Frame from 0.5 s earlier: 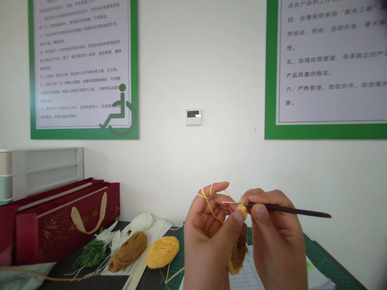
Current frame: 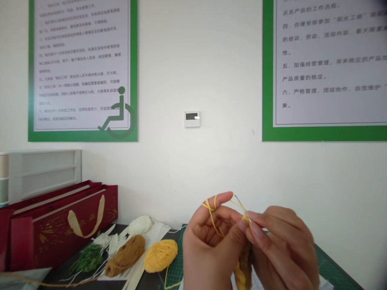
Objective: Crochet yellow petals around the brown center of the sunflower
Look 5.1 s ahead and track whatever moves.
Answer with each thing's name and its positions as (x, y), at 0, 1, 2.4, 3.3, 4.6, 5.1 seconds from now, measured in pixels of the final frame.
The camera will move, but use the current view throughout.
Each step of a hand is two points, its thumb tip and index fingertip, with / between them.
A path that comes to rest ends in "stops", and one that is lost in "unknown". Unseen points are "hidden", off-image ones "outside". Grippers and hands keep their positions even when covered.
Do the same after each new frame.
dark-handled crochet hook: (257, 224) (280, 201) (288, 214) (242, 231) (251, 234) (260, 207)
crocheted sunflower with yellow working yarn: (244, 258) (226, 250) (218, 254) (226, 252) (237, 264) (219, 275)
left hand: (250, 217)/(231, 194) (247, 222)/(232, 201) (243, 228)/(231, 213) (243, 218)/(226, 199) (253, 244)/(229, 230) (238, 255)/(227, 239)
right hand: (243, 222)/(245, 231) (265, 204)/(259, 206) (269, 219)/(262, 219) (241, 225)/(236, 234) (240, 227)/(236, 239) (260, 206)/(253, 221)

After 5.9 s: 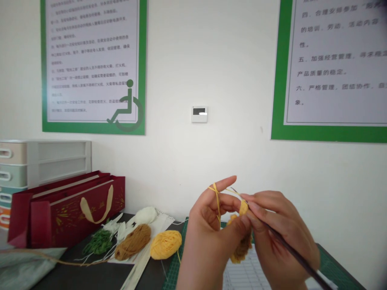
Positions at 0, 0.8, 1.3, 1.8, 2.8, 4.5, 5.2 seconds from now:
dark-handled crochet hook: (273, 232) (283, 197) (289, 202) (301, 232) (279, 247) (279, 196) (295, 244)
crocheted sunflower with yellow working yarn: (241, 239) (229, 236) (225, 235) (225, 234) (239, 246) (220, 234) (244, 259)
left hand: (258, 215)/(238, 181) (256, 223)/(246, 199) (249, 221)/(242, 206) (248, 216)/(239, 204) (238, 214)/(228, 193) (244, 217)/(231, 228) (266, 246)/(238, 224)
right hand: (249, 215)/(248, 210) (274, 201)/(265, 203) (279, 206)/(271, 206) (264, 223)/(259, 223) (263, 239)/(259, 229) (267, 190)/(261, 210) (274, 234)/(283, 242)

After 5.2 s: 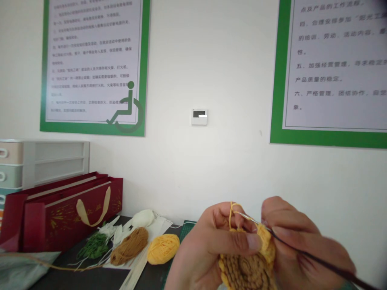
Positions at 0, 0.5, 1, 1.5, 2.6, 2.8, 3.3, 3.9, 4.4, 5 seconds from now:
dark-handled crochet hook: (298, 251) (286, 211) (268, 239) (281, 209) (285, 204) (283, 203) (281, 202) (275, 204) (267, 201) (270, 200)
crocheted sunflower with yellow working yarn: (246, 266) (231, 263) (238, 263) (229, 261) (229, 249) stops
left hand: (268, 253)/(240, 229) (266, 260)/(240, 238) (271, 244)/(247, 192) (261, 246)/(250, 207) (260, 229)/(240, 194) (257, 228)/(240, 196) (255, 226)/(238, 194) (253, 222)/(233, 191) (252, 222)/(233, 192) (255, 229)/(240, 197)
right hand: (276, 240)/(285, 249) (285, 205)/(276, 219) (259, 236)/(261, 241) (279, 199)/(275, 225) (272, 208)/(266, 210) (271, 205)/(264, 209) (266, 204)/(260, 205) (243, 210)/(246, 209) (249, 205)/(243, 208) (259, 202)/(252, 207)

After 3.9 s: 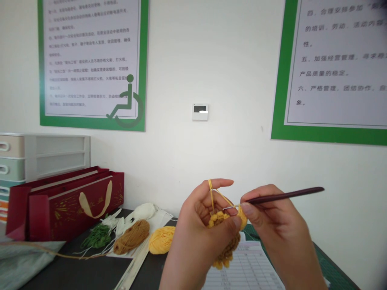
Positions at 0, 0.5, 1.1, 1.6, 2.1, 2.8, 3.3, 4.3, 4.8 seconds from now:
dark-handled crochet hook: (273, 197) (266, 195) (269, 194) (285, 195) (290, 249) (261, 241) (269, 196) (263, 197) (262, 228)
crocheted sunflower with yellow working yarn: (225, 238) (225, 239) (225, 240) (224, 239) (221, 236) (218, 215) (218, 232) (220, 241) (232, 254)
left hand: (251, 214)/(232, 184) (250, 214)/(232, 185) (253, 220)/(239, 191) (249, 223)/(243, 201) (245, 214)/(236, 197) (238, 200)/(227, 180) (244, 211)/(236, 195) (250, 224)/(246, 210) (262, 231)/(244, 188)
right hand: (242, 203)/(244, 202) (248, 198)/(242, 201) (258, 196)/(250, 200) (273, 200)/(263, 203) (252, 228)/(245, 227) (246, 218)/(238, 218) (256, 190)/(253, 209) (260, 193)/(254, 211) (258, 227)/(257, 237)

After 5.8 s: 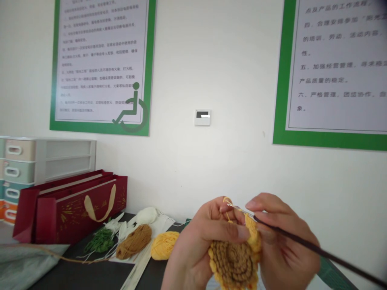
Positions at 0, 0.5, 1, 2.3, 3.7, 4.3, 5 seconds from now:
dark-handled crochet hook: (293, 237) (276, 202) (293, 210) (261, 250) (277, 204) (297, 240) (261, 201)
crocheted sunflower with yellow working yarn: (234, 257) (225, 231) (222, 233) (228, 226) (226, 245) (223, 231) (221, 231)
left hand: (253, 243)/(227, 217) (251, 228)/(230, 192) (246, 223)/(229, 192) (248, 206)/(219, 181) (254, 237)/(241, 191) (251, 219)/(227, 179) (251, 226)/(243, 197)
right hand: (262, 223)/(262, 221) (265, 203)/(259, 205) (272, 212)/(266, 215) (247, 216)/(243, 226) (277, 202)/(268, 214) (252, 219)/(253, 222) (259, 199)/(253, 215)

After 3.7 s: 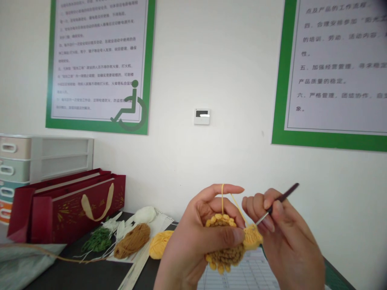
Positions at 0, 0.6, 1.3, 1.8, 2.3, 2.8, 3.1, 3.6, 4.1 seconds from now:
dark-handled crochet hook: (277, 204) (297, 239) (261, 200) (277, 216) (287, 220) (279, 200) (290, 201) (309, 233) (278, 256)
crocheted sunflower with yellow working yarn: (226, 244) (222, 231) (221, 231) (220, 229) (232, 242) (227, 225) (224, 227) (224, 226) (230, 231)
left hand: (255, 236)/(241, 191) (251, 218)/(227, 178) (251, 226)/(243, 196) (253, 222)/(228, 178) (258, 232)/(239, 189) (254, 230)/(234, 187) (253, 224)/(233, 189) (249, 223)/(233, 189) (256, 217)/(230, 186)
right hand: (277, 202)/(268, 214) (252, 219)/(253, 222) (259, 198)/(253, 215) (243, 206)/(244, 208) (259, 212)/(258, 213) (268, 201)/(261, 204) (274, 206)/(265, 207) (264, 220)/(261, 221) (250, 225)/(251, 231)

